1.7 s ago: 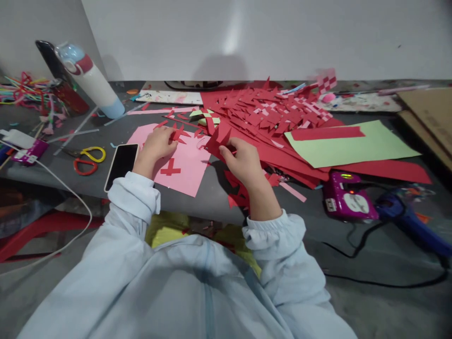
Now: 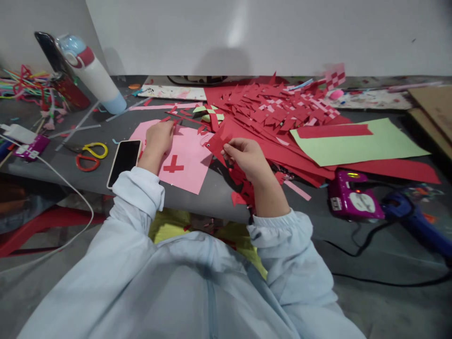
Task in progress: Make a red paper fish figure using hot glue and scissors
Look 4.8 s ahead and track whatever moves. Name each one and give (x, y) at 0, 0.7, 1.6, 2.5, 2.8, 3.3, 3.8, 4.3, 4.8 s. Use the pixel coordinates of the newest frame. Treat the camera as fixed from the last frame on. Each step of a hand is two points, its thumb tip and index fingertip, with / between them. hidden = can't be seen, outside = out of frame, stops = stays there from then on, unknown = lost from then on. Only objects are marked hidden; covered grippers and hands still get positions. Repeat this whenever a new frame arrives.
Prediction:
red paper fish cutout: (220, 141) (222, 149) (217, 186) (216, 182) stops
red paper fish cutout with googly eye: (174, 129) (188, 163) (192, 186) stops
small red paper strip: (167, 134) (167, 134) (167, 134) (167, 134) (167, 134) (167, 134) (174, 132) (188, 197) (198, 200)
left hand: (172, 127)/(175, 130) (183, 161)/(181, 166) (167, 180)/(169, 177) (170, 174)/(172, 169) (171, 175)/(174, 172) (177, 149)/(174, 141) (177, 142)/(177, 145) (186, 195)/(188, 196) (197, 205)/(198, 208)
right hand: (219, 145)/(225, 152) (229, 159)/(233, 164) (229, 187)/(230, 180) (217, 201)/(223, 207) (212, 201)/(217, 206) (211, 201)/(216, 206) (213, 196)/(216, 200) (202, 190)/(203, 189) (196, 203)/(199, 203)

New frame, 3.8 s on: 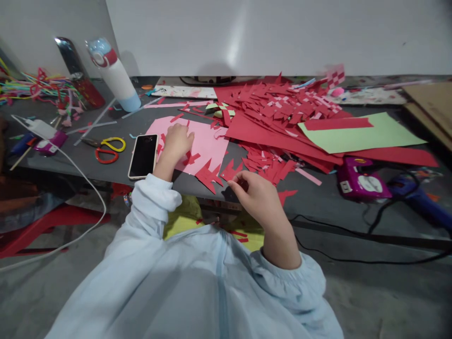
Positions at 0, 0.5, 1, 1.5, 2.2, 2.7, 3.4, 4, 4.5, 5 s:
small red paper strip: (188, 125) (210, 181) (218, 184) (239, 188) (251, 185) (273, 194) (339, 211) (342, 212) (294, 204) (219, 196)
blue hot glue gun: (415, 195) (415, 195) (415, 195) (415, 195) (415, 195) (415, 195) (416, 183) outside outside (300, 162)
left hand: (192, 134)/(190, 138) (208, 177)/(209, 180) (218, 188)/(217, 193) (242, 188)/(238, 193) (253, 190)/(246, 168) (272, 199)/(264, 202) (326, 219)/(312, 222) (329, 218)/(317, 221) (288, 211)/(280, 215) (212, 200)/(216, 203)
right hand: (230, 182)/(233, 186) (224, 172)/(222, 174) (218, 185)/(218, 187) (240, 185)/(239, 187) (268, 176)/(262, 174) (276, 186)/(271, 190) (416, 185)/(433, 188) outside outside (275, 180)/(292, 174)

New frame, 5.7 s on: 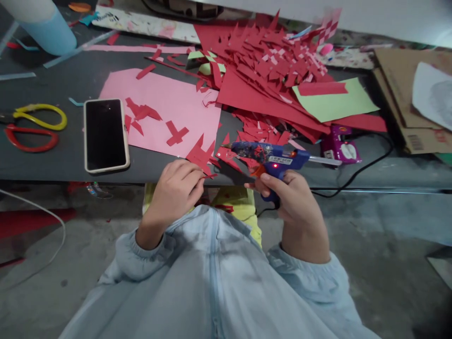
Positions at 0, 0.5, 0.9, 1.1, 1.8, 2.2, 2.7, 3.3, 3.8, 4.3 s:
small red paper strip: (210, 176) (209, 177) (208, 177) (208, 177) (209, 176) (209, 176) (208, 175) (209, 175) (210, 173) (221, 173)
blue hot glue gun: (272, 160) (262, 167) (251, 165) (251, 164) (251, 163) (250, 163) (250, 162) (249, 160) (258, 142) (256, 138)
left hand: (201, 180)/(203, 180) (201, 179)/(205, 179) (201, 179)/(204, 179) (200, 179)/(204, 179) (200, 178)/(204, 178) (200, 178)/(204, 177) (200, 178)/(205, 177) (200, 179)/(204, 177) (202, 176)/(206, 173) (209, 175)/(216, 167)
right hand: (255, 173)/(269, 190) (245, 178)/(256, 198) (240, 177)/(252, 197) (241, 177)/(252, 195) (240, 177)/(251, 195) (237, 176)/(248, 196) (240, 176)/(252, 196) (239, 174)/(253, 193) (230, 166)/(240, 173) (224, 166)/(238, 165)

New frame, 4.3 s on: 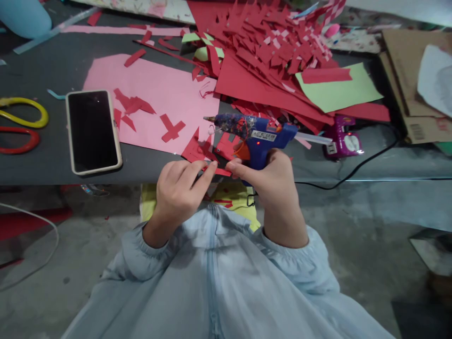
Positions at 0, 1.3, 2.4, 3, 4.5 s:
small red paper strip: (220, 171) (198, 158) hidden hidden hidden
blue hot glue gun: (260, 134) (227, 125) (244, 120) (256, 121) (263, 123)
left hand: (208, 174)/(215, 165) (204, 169)/(204, 154) (208, 168)/(204, 155) (203, 167)/(200, 150) (204, 165)/(198, 145)
right hand: (224, 163)/(238, 162) (220, 148)/(224, 139) (227, 140)/(233, 137) (233, 140)/(241, 142) (236, 140)/(244, 143)

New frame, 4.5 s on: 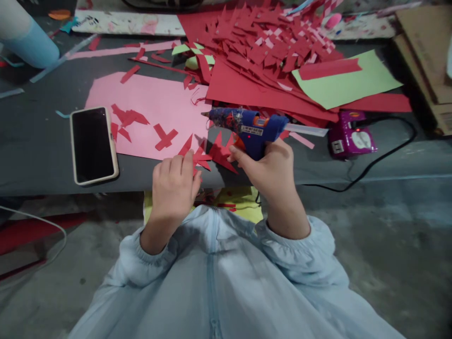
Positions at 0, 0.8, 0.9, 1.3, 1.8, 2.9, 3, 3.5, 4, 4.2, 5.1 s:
red paper fish cutout with googly eye: (194, 156) (193, 156) (193, 156) (192, 159) (192, 159) (191, 160) (189, 157) (192, 157) (231, 176) (236, 181) (240, 169)
blue hot glue gun: (253, 128) (278, 135) (280, 135) (291, 140) (298, 146) (304, 156) (303, 157) (298, 158) (299, 144) (293, 145) (309, 143)
left hand: (198, 171)/(191, 152) (191, 173)/(192, 152) (191, 172)/(191, 153) (196, 177)/(196, 170) (219, 208)/(217, 211) (197, 175)/(193, 162) (187, 163)/(176, 153) (183, 156)/(181, 152) (224, 180)/(213, 163) (235, 185)/(224, 166) (269, 195)/(243, 177)
right hand: (227, 146)/(236, 148) (245, 150)/(250, 161) (247, 151)/(252, 161) (255, 157)/(259, 166) (262, 162)/(265, 170) (268, 171)/(270, 177) (269, 172)/(270, 178) (266, 172)/(269, 174) (263, 170)/(261, 167) (254, 177)/(257, 165) (256, 165)/(268, 159)

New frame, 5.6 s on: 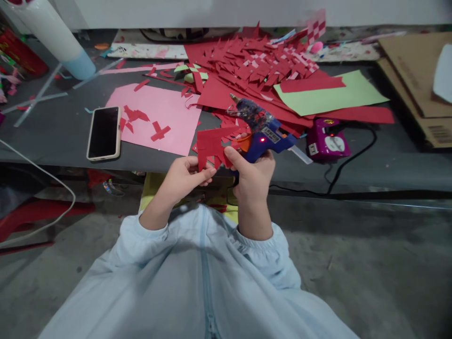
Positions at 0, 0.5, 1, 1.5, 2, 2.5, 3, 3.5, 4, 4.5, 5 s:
red paper fish cutout with googly eye: (213, 149) (222, 140) (206, 146) (208, 147) (224, 138) (211, 146) (211, 147) (194, 153) (173, 144) (182, 155) (180, 157)
blue hot glue gun: (267, 133) (277, 127) (259, 132) (261, 133) (282, 129) (266, 133) (263, 135) (268, 132) (264, 138) (259, 143) (253, 146)
left hand: (223, 172)/(211, 173) (207, 184)/(206, 174) (225, 158)/(212, 163) (225, 161)/(214, 163) (213, 186)/(208, 188) (222, 155)/(212, 161) (223, 174)/(213, 165) (208, 164)/(201, 165) (190, 150)/(185, 157) (169, 150)/(183, 137) (169, 163)/(174, 154)
right hand: (224, 144)/(240, 147) (235, 135)/(249, 144) (218, 143)/(232, 149) (220, 145)/(235, 146) (237, 136)/(254, 148) (225, 143)/(240, 149) (222, 146)/(237, 149) (225, 143)/(234, 149) (227, 150)/(237, 158) (226, 157)/(234, 163) (222, 164)/(231, 169)

